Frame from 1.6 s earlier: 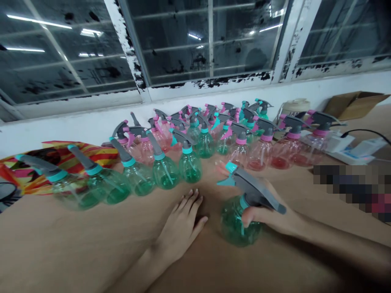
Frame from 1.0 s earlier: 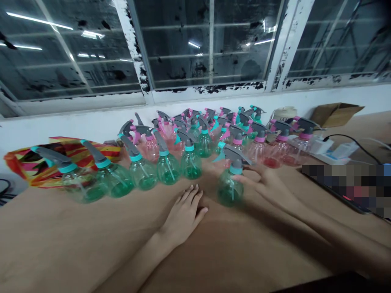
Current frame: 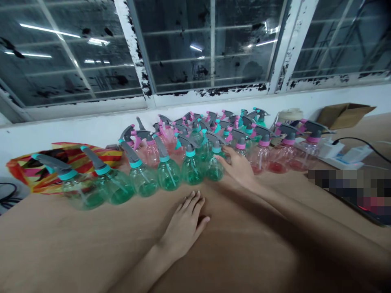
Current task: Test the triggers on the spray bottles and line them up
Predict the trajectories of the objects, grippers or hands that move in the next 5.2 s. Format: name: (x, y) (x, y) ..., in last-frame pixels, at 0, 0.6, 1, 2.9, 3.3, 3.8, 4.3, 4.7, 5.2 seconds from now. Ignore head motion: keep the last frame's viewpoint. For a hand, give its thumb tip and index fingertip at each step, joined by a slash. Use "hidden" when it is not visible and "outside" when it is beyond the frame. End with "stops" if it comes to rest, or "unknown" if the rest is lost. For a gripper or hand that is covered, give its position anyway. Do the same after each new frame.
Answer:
pink spray bottle: (241, 150) (243, 153) (247, 157) hidden (262, 190) (260, 172) (259, 175) (257, 176) (255, 176)
left hand: (208, 217)/(204, 200) (207, 216)/(205, 198) (206, 216)/(205, 198) (221, 212)/(220, 200) stops
right hand: (218, 157)/(221, 148) (239, 151)/(247, 145) (236, 160)/(247, 155) unknown

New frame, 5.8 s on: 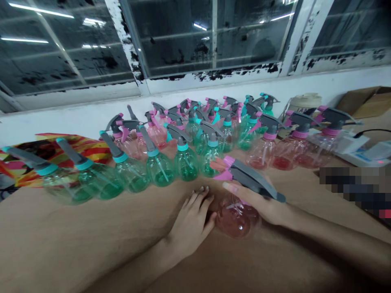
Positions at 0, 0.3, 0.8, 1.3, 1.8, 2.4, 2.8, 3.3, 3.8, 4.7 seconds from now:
right hand: (226, 187)/(228, 189) (225, 187)/(216, 176) (227, 184)/(228, 190) (226, 183)/(226, 178) (226, 182)/(224, 175) (229, 181)/(226, 183) (229, 182)/(233, 185) (226, 185)/(221, 175) (228, 182)/(226, 182) (230, 199)/(226, 180)

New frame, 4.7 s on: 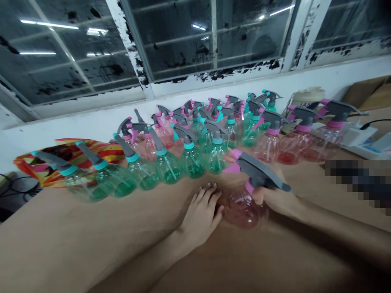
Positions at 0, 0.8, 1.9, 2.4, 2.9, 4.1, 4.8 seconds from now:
pink spray bottle: (247, 196) (256, 183) (244, 146) stops
pink spray bottle: (269, 142) (269, 142) (275, 134) (270, 138) hidden (236, 218) (233, 199)
left hand: (221, 207)/(223, 195) (220, 206)/(222, 195) (217, 202)/(219, 187) (216, 199)/(218, 184) (217, 200)/(218, 186) (219, 207)/(221, 193) (211, 200)/(212, 188)
right hand: (236, 190)/(231, 173) (259, 185)/(258, 173) (265, 143)/(262, 140) (267, 139)/(275, 127) unknown

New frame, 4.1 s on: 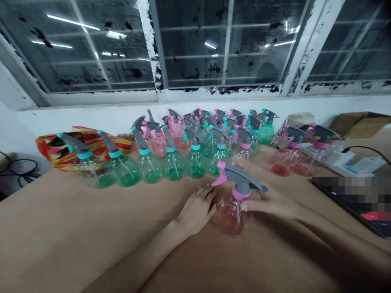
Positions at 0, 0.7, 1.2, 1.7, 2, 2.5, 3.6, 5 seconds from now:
pink spray bottle: (235, 205) (232, 190) (237, 181) stops
left hand: (217, 204)/(220, 193) (210, 198)/(212, 188) stops
right hand: (238, 208)/(226, 176) (227, 182)/(219, 180) (227, 173)/(225, 176) (230, 172)/(228, 175) (226, 172)/(224, 176) (227, 173)/(220, 169) (228, 175)/(233, 181) (227, 175)/(229, 178)

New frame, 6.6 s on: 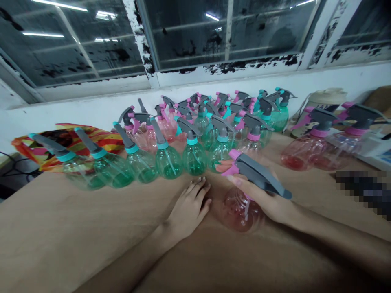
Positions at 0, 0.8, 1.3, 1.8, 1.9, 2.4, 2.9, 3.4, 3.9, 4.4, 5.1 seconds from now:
pink spray bottle: (247, 200) (247, 199) (249, 198) (249, 198) (247, 199) (242, 196) (268, 194) (289, 156) (280, 145) stops
right hand: (231, 178)/(234, 184) (231, 179)/(225, 172) (234, 174)/(239, 181) (232, 180)/(239, 183) (230, 186)/(246, 189) (236, 202)/(238, 176) (271, 208)/(275, 177) (289, 162)/(296, 147) (280, 147)/(283, 137) (321, 135)/(319, 134) (326, 146)/(334, 144)

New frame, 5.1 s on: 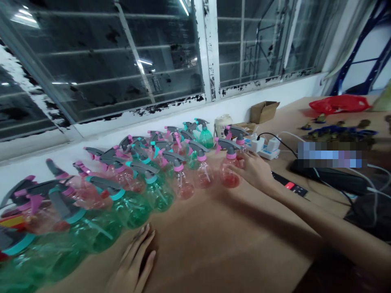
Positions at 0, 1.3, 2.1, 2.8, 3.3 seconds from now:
pink spray bottle: (231, 166) (190, 244) (187, 248) (184, 252) (183, 254)
left hand: (143, 252)/(151, 227) (159, 257)/(161, 239) (157, 258)/(159, 242) (155, 258)/(158, 244) (158, 259)/(159, 238)
right hand: (229, 164)/(236, 159) (155, 276)/(153, 251) unknown

